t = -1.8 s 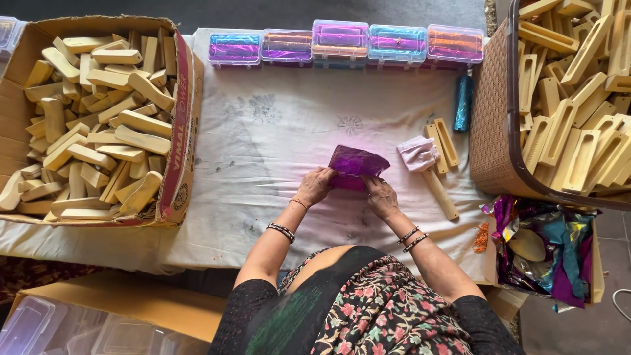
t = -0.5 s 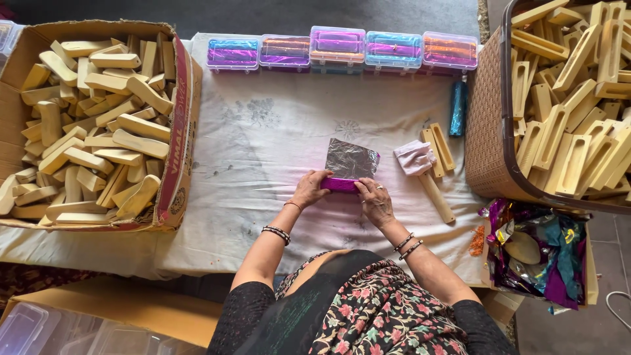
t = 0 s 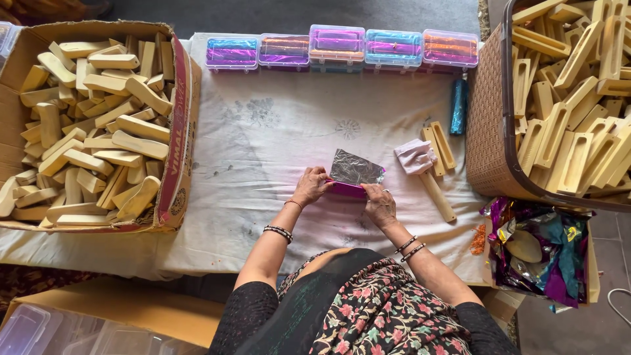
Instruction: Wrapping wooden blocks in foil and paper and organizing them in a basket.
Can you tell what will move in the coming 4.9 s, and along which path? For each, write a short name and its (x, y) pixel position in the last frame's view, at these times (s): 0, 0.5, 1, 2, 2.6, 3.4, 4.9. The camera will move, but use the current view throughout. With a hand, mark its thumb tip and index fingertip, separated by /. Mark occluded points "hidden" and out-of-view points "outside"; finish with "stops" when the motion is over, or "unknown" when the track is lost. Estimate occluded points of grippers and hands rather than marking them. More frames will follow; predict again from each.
purple foil-wrapped block: (348, 187) (347, 188) (349, 186) (353, 174) (350, 171) stops
left hand: (333, 185)/(331, 180) (337, 190)/(339, 181) (336, 182)/(339, 176) (340, 170)/(342, 166) (340, 177)/(339, 165) (339, 170)/(339, 164) (349, 180)/(346, 176)
right hand: (369, 194)/(361, 184) (362, 199)/(361, 185) (364, 192)/(361, 182) (366, 179)/(365, 171) (366, 183)/(363, 168) (364, 175)/(360, 167) (363, 187)/(358, 177)

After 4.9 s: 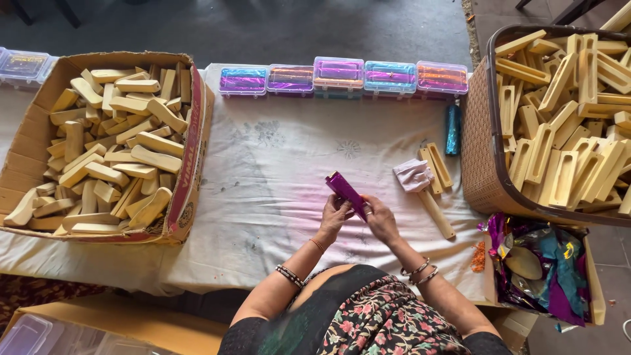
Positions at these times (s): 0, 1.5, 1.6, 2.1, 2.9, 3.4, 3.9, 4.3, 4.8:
purple foil-wrapped block: (348, 194) (413, 148) (427, 141) (425, 146) (436, 129) (438, 128) (440, 135) stops
slotted wooden block: (432, 172) (432, 172) (432, 172) (432, 172) (432, 172) (432, 172) (432, 172) (432, 172) (424, 161)
left hand: (350, 199)/(348, 195) (326, 205)/(324, 201) stops
right hand: (363, 205)/(359, 196) (416, 172)/(420, 161) (427, 165)/(434, 156) (425, 170)/(432, 161) (444, 144)/(439, 147) (445, 147)/(436, 149) (455, 158)/(445, 161) (447, 167)/(446, 167) (421, 187)/(432, 170)

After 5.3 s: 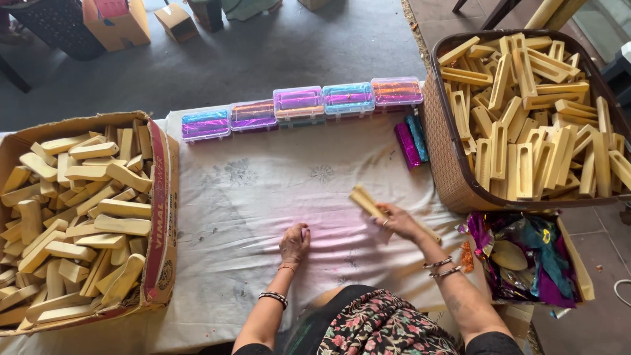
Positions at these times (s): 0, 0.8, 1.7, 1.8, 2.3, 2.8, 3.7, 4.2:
pale pink cloth: (377, 226) (367, 242) (359, 239) (355, 241) (334, 232) (378, 208) (335, 236) (366, 216)
slotted wooden block: (369, 200) (344, 239) (294, 216) (294, 216) (289, 225) stops
slotted wooden block: (364, 205) (344, 248) (312, 220) (313, 221) (345, 224) (340, 215) (357, 221) (329, 222)
left hand: (307, 230)/(305, 225) (332, 259)/(332, 240) (300, 238)/(295, 224) (301, 238)/(295, 224) (325, 231)/(329, 239) (335, 232)/(335, 232) (347, 251)/(343, 244) (330, 240)/(324, 230)
right hand: (374, 220)/(374, 206) (360, 265)/(357, 259) (372, 248)/(367, 234) (362, 251)/(358, 232) (337, 230)/(334, 224) (379, 200)/(371, 211) (339, 230)/(335, 229) (368, 222)/(368, 211)

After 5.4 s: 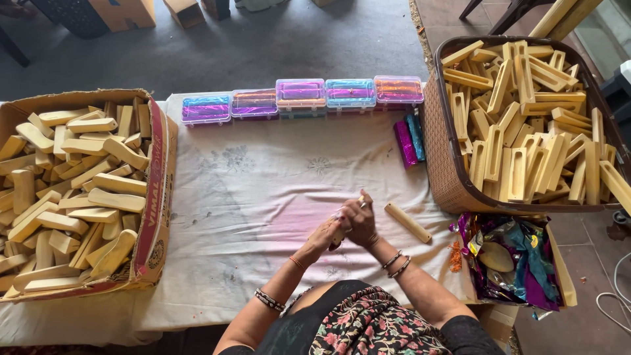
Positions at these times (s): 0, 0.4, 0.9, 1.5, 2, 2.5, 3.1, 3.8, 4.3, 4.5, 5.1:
pale pink cloth: (342, 215) (356, 206) (386, 183) (371, 218) (351, 224) (350, 216) (365, 225) (339, 227) (581, 120) (475, 139) (399, 167)
slotted wooden block: hidden (339, 197) (345, 213) (305, 208) (305, 208) (305, 208) (307, 206) (361, 214) (304, 180) (308, 169) (358, 211)
slotted wooden block: hidden (342, 219) (339, 220) (335, 221) (349, 231) (352, 205) (332, 221) stops
left hand: (338, 221)/(342, 228) (336, 214)/(337, 208) (336, 227)/(335, 221) (330, 238)/(323, 221) (342, 228)/(348, 238) (346, 218)/(341, 209) (322, 229)/(315, 221) (338, 226)/(338, 239) (296, 199)/(303, 207) (301, 192)/(309, 196) (341, 228)/(347, 227)
right hand: (345, 212)/(343, 211) (367, 196)/(351, 200) (387, 178)/(384, 178) (373, 222)/(368, 213) (345, 223)/(344, 219) (360, 205)/(346, 210) (365, 226)/(368, 214) (339, 221)/(339, 216) (560, 123)/(552, 113) (494, 137)/(475, 127) (395, 162)/(388, 167)

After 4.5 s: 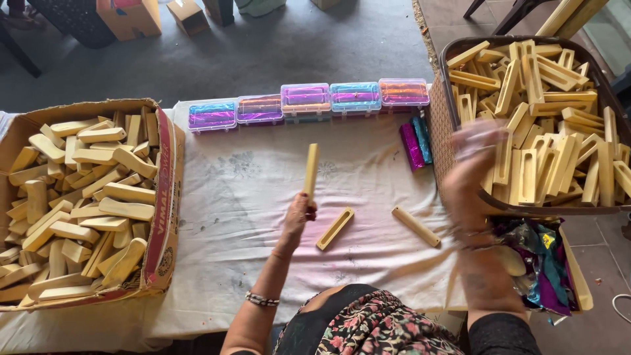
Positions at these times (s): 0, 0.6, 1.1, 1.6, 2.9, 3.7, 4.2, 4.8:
pale pink cloth: (478, 141) (402, 170) (375, 203) (385, 241) stops
slotted wooden block: (311, 173) (361, 215) (354, 225) (327, 221) (329, 227) (325, 231) (323, 237) (325, 237)
slotted wooden block: (334, 228) (334, 228) (334, 228) (334, 228) (340, 231) (356, 223) (321, 244) (322, 242)
left hand: (304, 196)/(312, 199) (345, 232)/(350, 230) (339, 232)/(338, 243) (326, 239)/(314, 227) (325, 240)/(315, 229) (326, 247)/(321, 237) (317, 246)/(312, 226) (313, 241)/(317, 232)
right hand: (497, 139)/(479, 129) (398, 165)/(391, 170) (367, 202)/(370, 200) (373, 250)/(376, 230) (405, 184)/(410, 171) (351, 223)/(351, 220) (341, 242)/(335, 229) (339, 241)/(331, 227)

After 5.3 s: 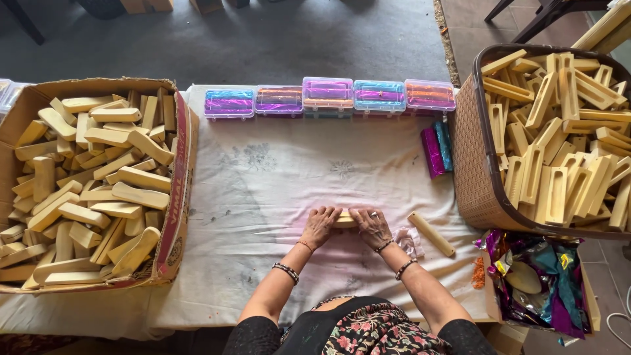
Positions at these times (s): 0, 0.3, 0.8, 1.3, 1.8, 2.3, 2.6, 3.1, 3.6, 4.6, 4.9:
slotted wooden block: (345, 216) (344, 221) (345, 210) (347, 206) (348, 207) (354, 200) stops
slotted wooden block: (345, 224) (343, 227) (345, 216) (347, 212) (348, 213) (355, 208) stops
left hand: (342, 231)/(340, 208) (333, 231)/(332, 214) (336, 222)/(331, 201) (331, 217)/(327, 201) (330, 219)/(324, 199) (316, 227)/(305, 205) (314, 227)/(304, 206) (312, 226)/(303, 207) (368, 229)/(369, 220) (491, 279)/(507, 271) (486, 278)/(503, 263)
right hand: (358, 223)/(349, 208) (358, 231)/(356, 213) (358, 219)/(362, 202) (363, 216)/(366, 198) (363, 217)/(368, 198) (382, 249)/(389, 231) (432, 236)/(430, 230) (516, 257)/(519, 251) (530, 259)/(535, 251) (517, 267)/(509, 254) (505, 259)/(504, 252)

